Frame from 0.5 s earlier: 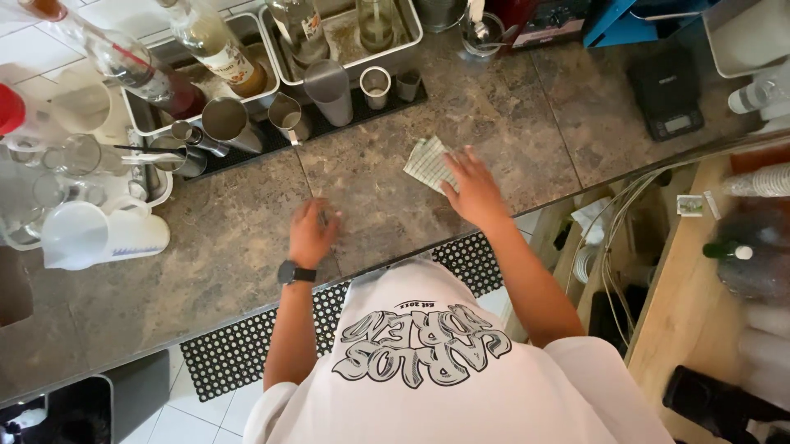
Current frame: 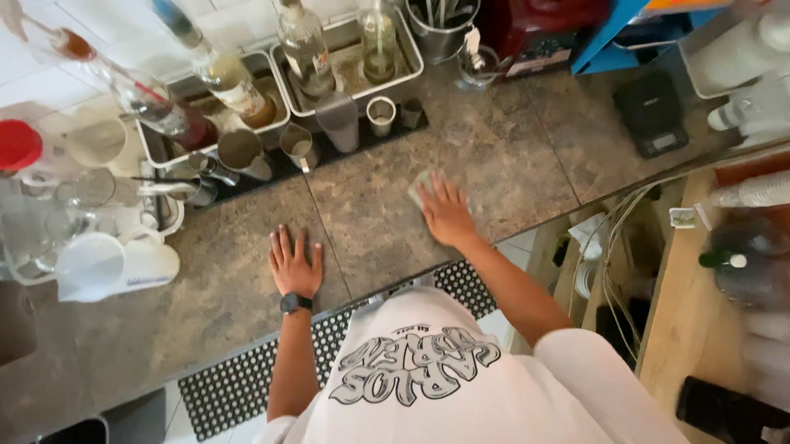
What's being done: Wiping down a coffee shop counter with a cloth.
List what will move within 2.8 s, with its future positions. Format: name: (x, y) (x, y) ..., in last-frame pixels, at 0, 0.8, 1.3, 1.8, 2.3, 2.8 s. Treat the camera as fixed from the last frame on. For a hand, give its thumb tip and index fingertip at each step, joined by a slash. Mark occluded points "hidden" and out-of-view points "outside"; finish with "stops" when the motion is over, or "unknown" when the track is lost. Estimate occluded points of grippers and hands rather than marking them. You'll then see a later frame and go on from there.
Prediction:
folded pale striped cloth: (427, 191) (439, 231) (403, 230) (432, 192) (461, 198) (484, 176)
right hand: (426, 207)/(421, 183) (440, 247)/(433, 223) (401, 248)/(399, 222) (425, 201)/(433, 175) (439, 215)/(443, 186) (451, 187)/(472, 159)

